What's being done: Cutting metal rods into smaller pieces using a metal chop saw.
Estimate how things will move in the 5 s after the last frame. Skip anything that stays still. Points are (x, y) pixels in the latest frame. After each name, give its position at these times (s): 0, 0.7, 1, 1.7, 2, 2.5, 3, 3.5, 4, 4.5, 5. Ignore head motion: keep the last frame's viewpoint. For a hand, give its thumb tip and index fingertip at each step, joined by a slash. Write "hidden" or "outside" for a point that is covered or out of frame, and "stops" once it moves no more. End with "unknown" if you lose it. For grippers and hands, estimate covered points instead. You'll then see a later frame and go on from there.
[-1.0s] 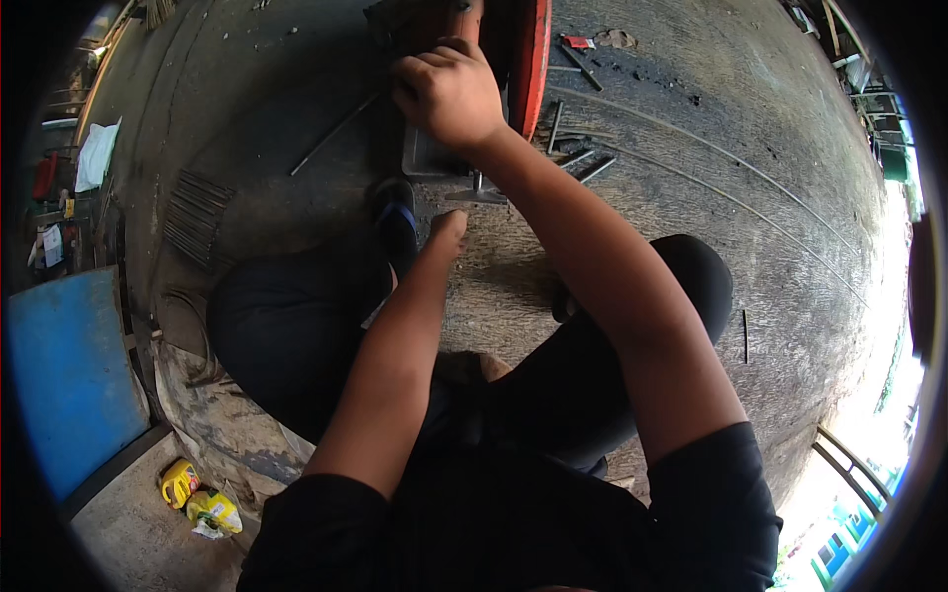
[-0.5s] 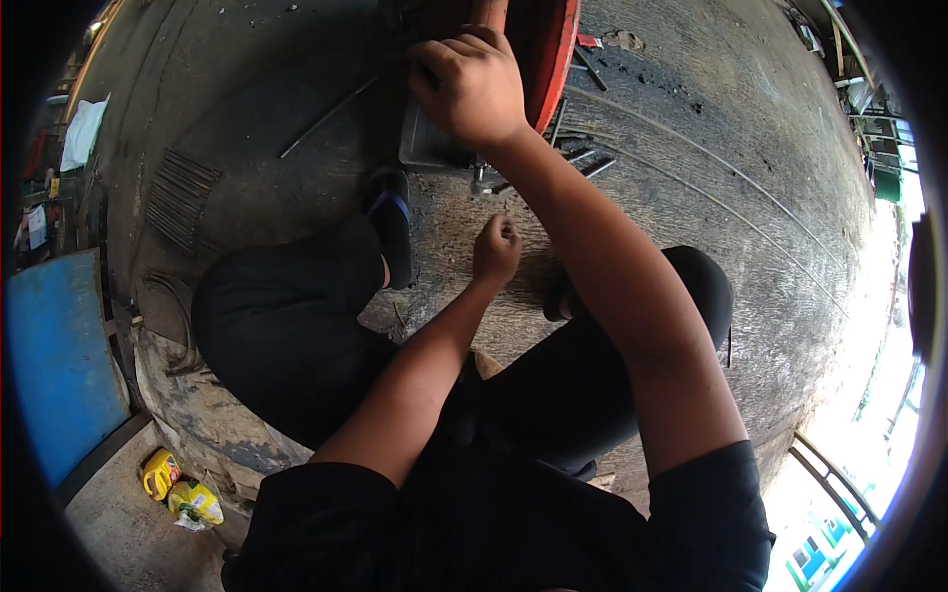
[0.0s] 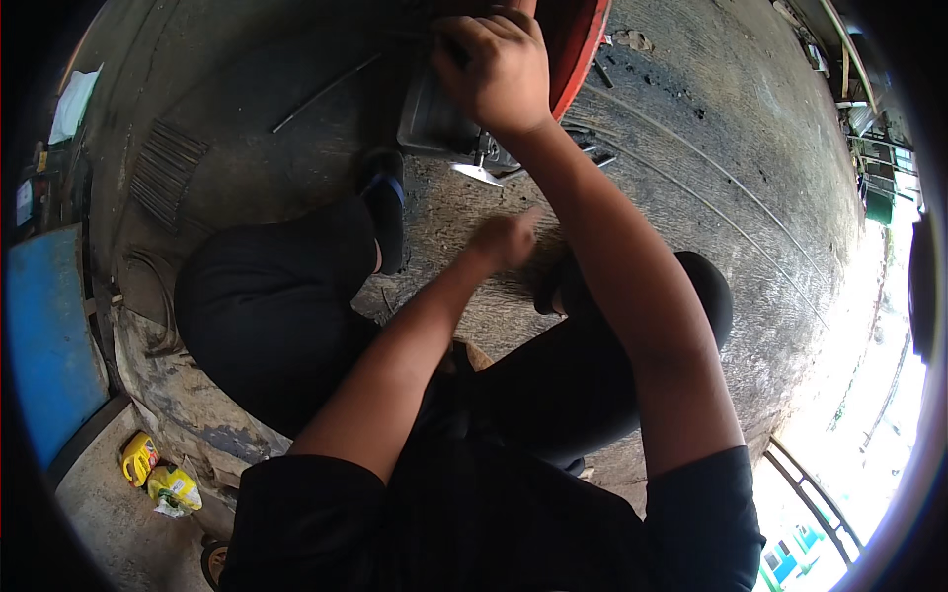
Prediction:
left hand: (521, 234)/(522, 220) (475, 171)/(453, 160) (543, 272)/(545, 261) (532, 274)/(530, 272) (497, 191)/(491, 186) (470, 178)/(470, 179) (503, 188)/(489, 161) (487, 163)/(487, 169) (496, 168)/(489, 171) (500, 166)/(471, 168) (511, 167)/(512, 171)
right hand: (441, 46)/(444, 33) (452, 52)/(450, 30) (451, 49)/(446, 25) (451, 52)/(445, 26) (451, 48)/(447, 26) (450, 48)/(446, 24) (450, 47)/(447, 28) (448, 47)/(443, 24) (446, 33)/(445, 18) outside outside

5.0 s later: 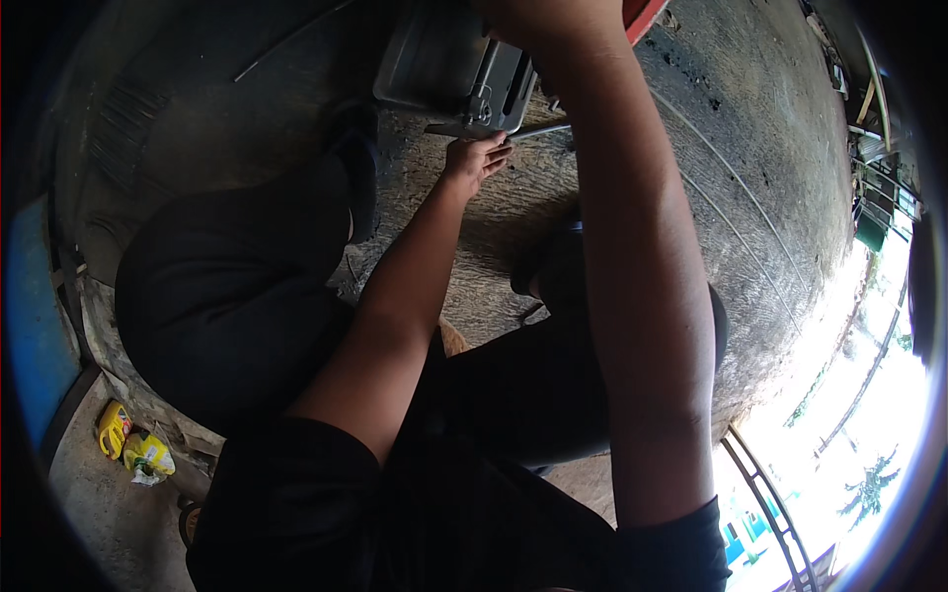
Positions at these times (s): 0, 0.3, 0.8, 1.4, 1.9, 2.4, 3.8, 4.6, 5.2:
left hand: (503, 132)/(504, 137) (503, 136)/(498, 137) (502, 139)/(490, 133) (490, 138)/(451, 113) (485, 143)/(451, 124) (462, 130)/(459, 124) (405, 141)/(425, 133) (429, 122)/(447, 129) (412, 102)/(424, 105)
right hand: outside outside outside outside outside outside (269, 130)/(280, 105) (490, 134)/(476, 135) (478, 144)/(471, 149)

